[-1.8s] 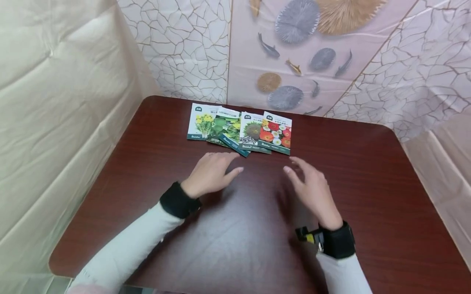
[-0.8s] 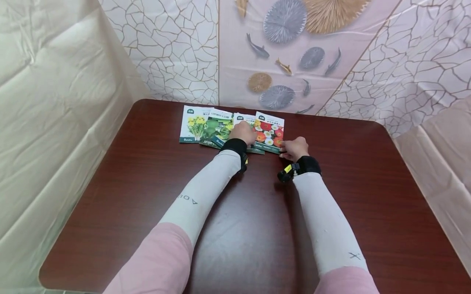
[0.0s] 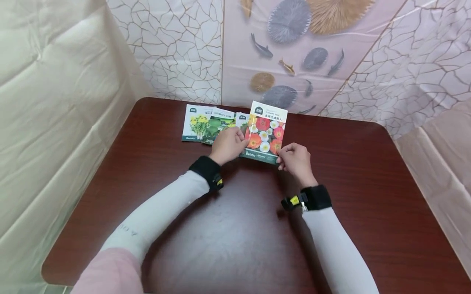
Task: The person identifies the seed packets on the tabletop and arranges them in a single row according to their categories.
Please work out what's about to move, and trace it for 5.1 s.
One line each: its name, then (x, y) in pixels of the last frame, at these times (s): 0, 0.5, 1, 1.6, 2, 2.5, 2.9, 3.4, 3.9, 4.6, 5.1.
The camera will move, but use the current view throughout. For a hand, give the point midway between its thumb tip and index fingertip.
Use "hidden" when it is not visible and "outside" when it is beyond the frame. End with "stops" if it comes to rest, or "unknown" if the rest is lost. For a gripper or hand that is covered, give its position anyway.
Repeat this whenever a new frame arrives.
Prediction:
red and white poppy seed packet: (264, 134) (245, 164) (238, 172) (188, 187) (159, 199) (157, 203) (145, 197) stops
seed packet with large sunflower head: (242, 122) (242, 122) (242, 122) (242, 122) (242, 122) (242, 122) (242, 122) (242, 122) (242, 122) (247, 133) (245, 133)
left hand: (251, 142) (228, 180) (222, 190) (174, 202) (146, 215) (142, 216) (164, 193) (209, 192) (215, 183) (241, 140) (240, 142)
right hand: (283, 151) (272, 187) (265, 197) (215, 206) (187, 218) (186, 219) (226, 199) (277, 200) (273, 185) (268, 143) (265, 148)

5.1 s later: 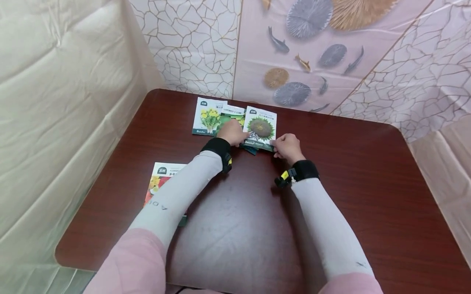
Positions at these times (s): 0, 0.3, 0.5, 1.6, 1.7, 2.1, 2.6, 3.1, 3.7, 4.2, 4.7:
seed packet with large sunflower head: (260, 129) (261, 133) (262, 137) (215, 186) (209, 188) (204, 194) (203, 195) (206, 198) stops
yellow ornamental sunflower seed packet: (250, 149) (250, 149) (250, 149) (250, 149) (250, 149) (250, 149) (250, 149) (250, 149) (250, 149) (250, 149) (252, 131)
left hand: (251, 138) (248, 142) (244, 151) (200, 202) (194, 205) (190, 209) (188, 207) (215, 185) (221, 182) (233, 132) (239, 133)
right hand: (276, 145) (278, 151) (279, 162) (238, 206) (232, 208) (226, 212) (230, 210) (274, 190) (280, 188) (269, 148) (263, 145)

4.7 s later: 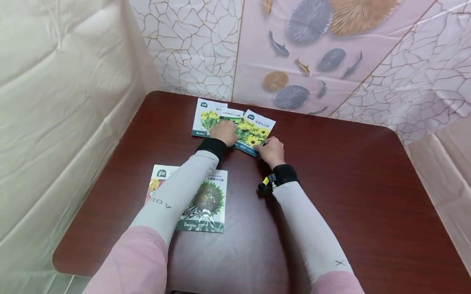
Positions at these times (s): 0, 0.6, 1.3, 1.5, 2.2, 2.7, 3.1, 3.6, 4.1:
yellow ornamental sunflower seed packet: (252, 133) (260, 130) (266, 171) (265, 172) (248, 202) (249, 202) (247, 209) stops
left hand: (239, 136) (241, 140) (238, 188) (236, 188) (228, 214) (228, 215) (226, 208) (229, 191) (224, 176)
right hand: (263, 147) (278, 144) (286, 187) (284, 188) (268, 207) (266, 208) (274, 206) (298, 194) (290, 184)

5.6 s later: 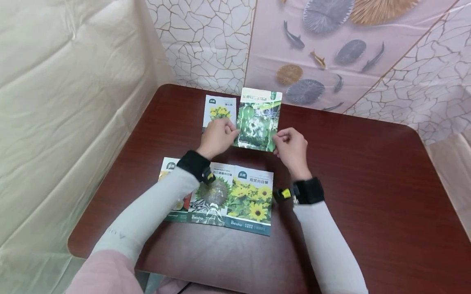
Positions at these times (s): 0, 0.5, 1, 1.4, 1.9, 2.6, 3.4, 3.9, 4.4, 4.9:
green gourd seed packet: (258, 120) (274, 146) (273, 165) (282, 187) (292, 210) (274, 214) stops
left hand: (242, 132) (243, 165) (237, 186) (258, 198) (270, 221) (269, 208) (229, 185) (217, 149) (206, 128) (208, 130)
right hand: (278, 136) (298, 175) (295, 195) (303, 209) (314, 226) (319, 212) (294, 190) (262, 146) (239, 130) (239, 131)

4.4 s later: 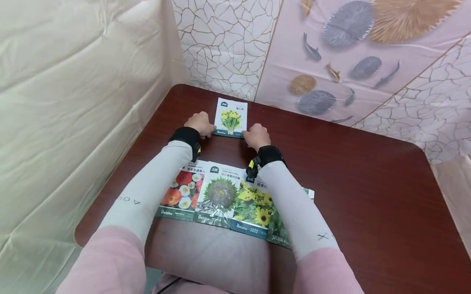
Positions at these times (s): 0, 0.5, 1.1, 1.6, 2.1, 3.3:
white dandelion seed packet: (230, 118) (232, 120) (259, 122) (278, 160) (295, 180) (340, 228)
left hand: (218, 130) (221, 132) (238, 147) (245, 189) (265, 202) (319, 250)
right hand: (250, 135) (250, 135) (284, 153) (305, 196) (321, 214) (362, 253)

